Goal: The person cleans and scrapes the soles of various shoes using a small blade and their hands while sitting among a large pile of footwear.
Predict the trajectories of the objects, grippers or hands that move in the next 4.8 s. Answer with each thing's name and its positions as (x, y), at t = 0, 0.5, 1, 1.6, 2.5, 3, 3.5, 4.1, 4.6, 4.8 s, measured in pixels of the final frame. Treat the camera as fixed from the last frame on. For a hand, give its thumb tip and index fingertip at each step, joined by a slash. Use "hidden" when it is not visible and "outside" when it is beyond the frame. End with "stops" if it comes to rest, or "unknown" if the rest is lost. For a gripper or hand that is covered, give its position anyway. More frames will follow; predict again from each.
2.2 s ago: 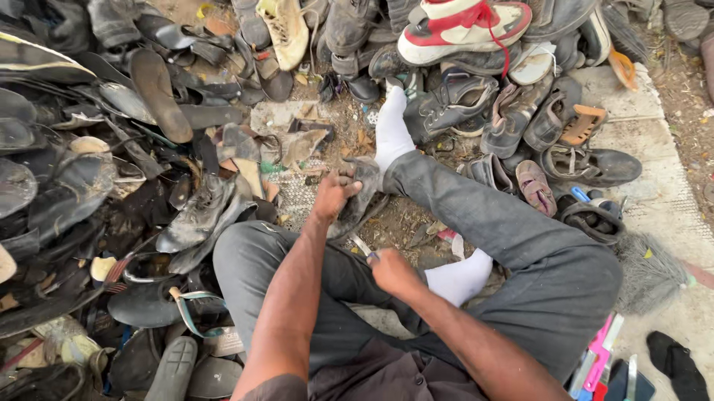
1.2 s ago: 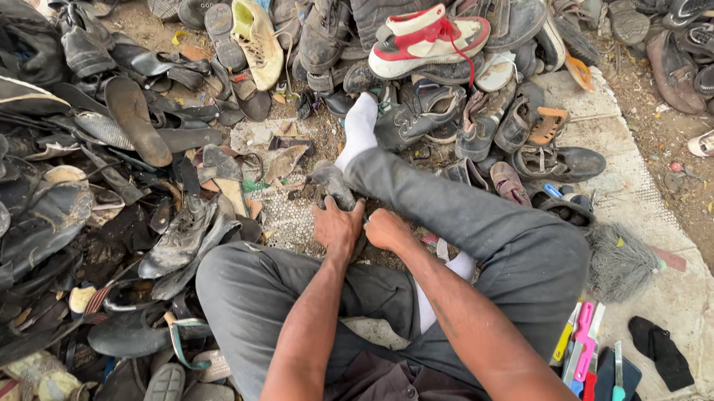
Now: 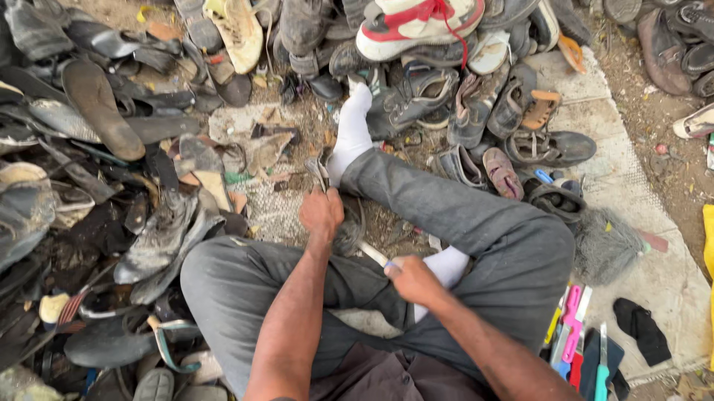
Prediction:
worn grey-brown shoe (upper): (338, 209) (340, 209) (341, 210) (348, 211) (350, 203) (327, 217) (329, 223) (329, 226) stops
brown shoe sole: hidden hidden hidden hidden (378, 211) (349, 210) stops
blue-handled knife: (380, 258) (367, 225) (370, 233) (388, 270) (383, 258) (374, 252) (380, 213) (344, 196) stops
left hand: (330, 188)/(322, 190) (326, 184)/(323, 190) (326, 183)/(325, 199) (326, 182)/(326, 186) (319, 183)/(328, 182) (308, 201)/(290, 199) (334, 194)/(322, 199) (327, 199)/(320, 202) stops
right hand: (388, 265)/(396, 271) (366, 228)/(373, 241) (372, 244)/(379, 252) (390, 277)/(397, 281) (381, 271)/(387, 273) (379, 265)/(376, 249) (389, 229)/(382, 209) (363, 212)/(346, 193) (362, 217)/(348, 201) (360, 215)/(347, 202)

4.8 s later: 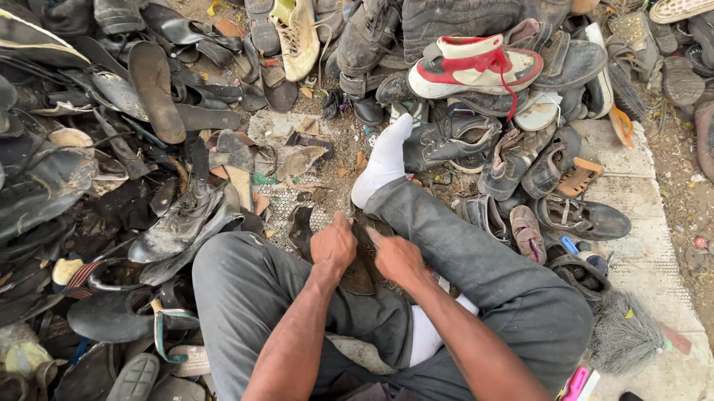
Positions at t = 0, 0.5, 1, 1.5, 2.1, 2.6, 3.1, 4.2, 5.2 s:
worn grey-brown shoe (upper): (344, 252) (341, 252) (340, 252) (342, 253) (283, 187) hidden hidden hidden hidden
brown shoe sole: (370, 234) (370, 234) (370, 234) (370, 234) (370, 234) (384, 251) hidden hidden hidden
blue-handled knife: (365, 227) hidden hidden hidden (410, 248) (408, 250) outside (544, 167) (406, 245)
black lace-up shoe (upper): (481, 215) (481, 215) (481, 215) (481, 215) (481, 215) (481, 215) (481, 215) (516, 177) (324, 202)
left hand: (347, 226)/(340, 224) (346, 226)/(340, 227) (350, 225)/(343, 225) (349, 227)/(339, 227) (246, 174)/(240, 173) (245, 184)/(228, 171) (320, 197)/(308, 187) (344, 204)/(335, 195) (348, 231)/(344, 235)
right hand: (379, 245)/(368, 229) (376, 255)/(367, 240) (376, 262)/(374, 257) (378, 274)/(379, 275) (402, 266)/(414, 258) (389, 268)/(398, 270) outside (531, 181)/(538, 181) (409, 262)/(405, 260)

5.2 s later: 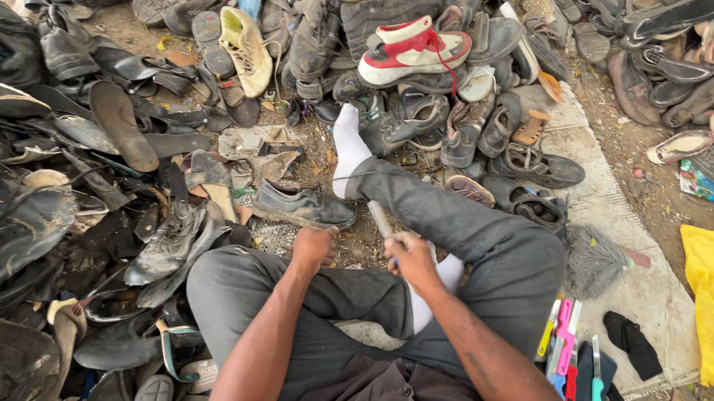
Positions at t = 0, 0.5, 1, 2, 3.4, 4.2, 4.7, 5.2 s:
blue-handled knife: (387, 232) (588, 279) (516, 304) (552, 284) hidden hidden hidden hidden
black lace-up shoe (upper): (303, 207) (313, 219) (333, 219) (327, 223) (329, 218) (342, 206) stops
small knife with pale blade: hidden hidden hidden hidden hidden (369, 220) (343, 219) (343, 227)
left hand: (331, 229)/(328, 235) (298, 229)/(284, 224) (324, 234)/(307, 225) (314, 221)/(306, 225) (316, 222)/(307, 226) (331, 223)/(329, 220) (330, 223)/(330, 225) (330, 230)/(329, 226)
right hand: (391, 245)/(388, 244) (581, 283)/(586, 277) (515, 310)/(529, 301) (510, 276)/(516, 273) (554, 259)/(558, 256) (382, 235)/(384, 227) (350, 226)/(350, 221) (354, 236)/(354, 232)

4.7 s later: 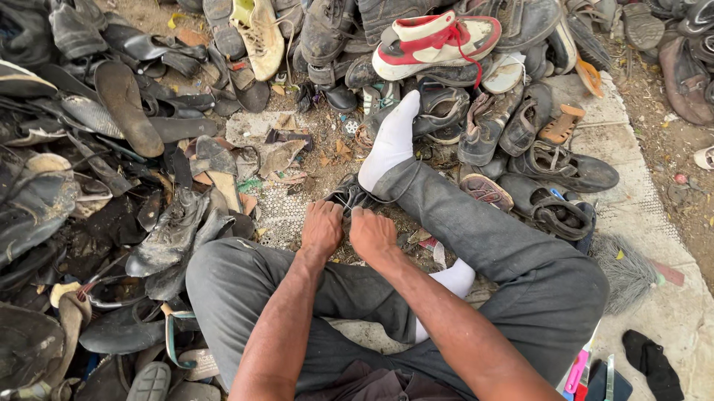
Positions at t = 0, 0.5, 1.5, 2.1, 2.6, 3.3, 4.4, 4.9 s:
black lace-up shoe (upper): (350, 197) (352, 192) (356, 196) (370, 199) (383, 198) (391, 199) (335, 214) (341, 226)
small knife with pale blade: (353, 209) (353, 217) (354, 230) (373, 250) (400, 263) (406, 252) (385, 225) (388, 230)
left hand: (339, 212)/(339, 215) (339, 220)/(338, 216) (351, 215)/(344, 215) (380, 216)/(374, 217) (407, 213)/(404, 215) (427, 212)/(432, 208) (386, 210)/(379, 209) (385, 204)/(376, 203)
right hand: (360, 217)/(360, 211) (363, 228)/(363, 224) (353, 237)/(351, 243) (369, 251)/(370, 249) (398, 270)/(401, 269) (409, 244)/(402, 252) (387, 234)/(386, 236) (382, 233)/(381, 232)

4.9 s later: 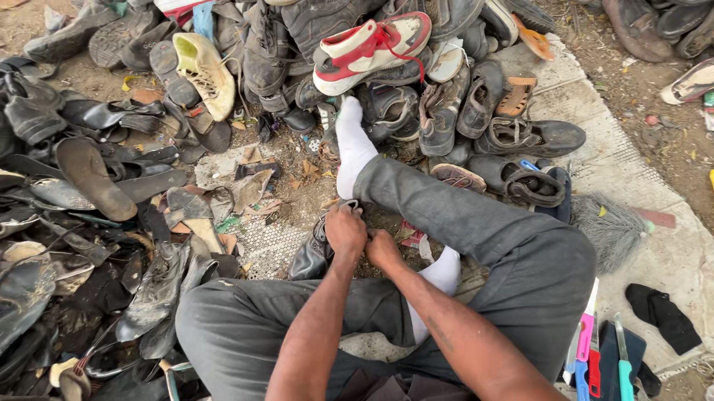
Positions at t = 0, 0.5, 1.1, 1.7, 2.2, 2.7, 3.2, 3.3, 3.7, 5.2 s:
black lace-up shoe (upper): (319, 243) (336, 225) (332, 228) (328, 219) (329, 218) (329, 223) (324, 210) (328, 211) (321, 213) (321, 206)
small knife with pale blade: (368, 235) (356, 233) (354, 250) (350, 235) (349, 238) (350, 268) (349, 246) (350, 247) (352, 239) (353, 262)
left hand: (357, 211)/(349, 212) (344, 229)/(341, 226) (347, 228)/(344, 226) (343, 217)/(338, 216) (337, 215)/(334, 217) (338, 218)/(330, 216) (334, 222)/(309, 207) (335, 223)/(311, 207) (325, 212)/(307, 208) (317, 200)/(301, 205)
right hand: (362, 240)/(362, 239) (356, 237)/(359, 241) (354, 251)/(354, 253) (349, 237)/(350, 238) (351, 247)/(352, 247) (349, 269)/(353, 270) (345, 249)/(349, 249) (347, 250)/(351, 251) (350, 241)/(355, 243) (357, 268)/(359, 269)

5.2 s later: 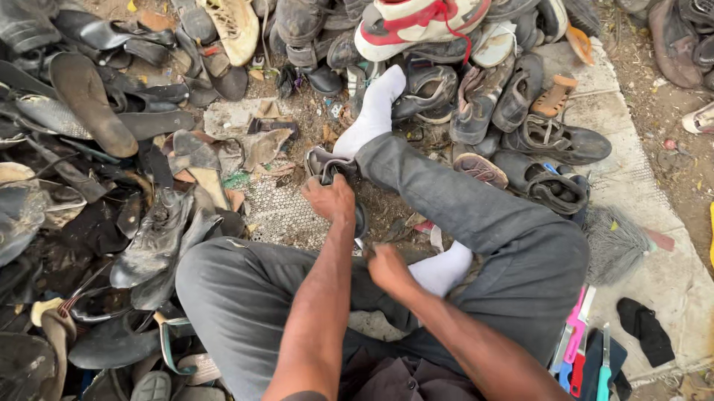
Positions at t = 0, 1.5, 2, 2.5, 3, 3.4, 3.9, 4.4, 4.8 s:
black lace-up shoe (upper): (338, 186) (320, 202) (320, 215) (319, 212) (328, 211) (331, 212) (330, 211) (330, 215) (324, 214)
small knife with pale blade: (363, 246) (369, 237) (368, 214) (356, 230) (353, 224) (347, 231) (345, 239) (340, 249) (356, 239)
left hand: (336, 179)/(318, 181) (357, 204)/(341, 188) (352, 193)/(328, 196) (346, 183)/(326, 196) (354, 194)/(325, 194) (352, 191)/(327, 196) (349, 189)/(327, 196) (347, 188)/(325, 195) (341, 186)/(322, 191)
right hand: (367, 254)/(367, 254) (368, 238)/(371, 241) (369, 221)/(372, 222) (363, 240)/(364, 240) (353, 228)/(355, 233) (344, 233)/(343, 232) (343, 237)/(343, 243) (342, 247)/(341, 253) (364, 252)/(359, 254)

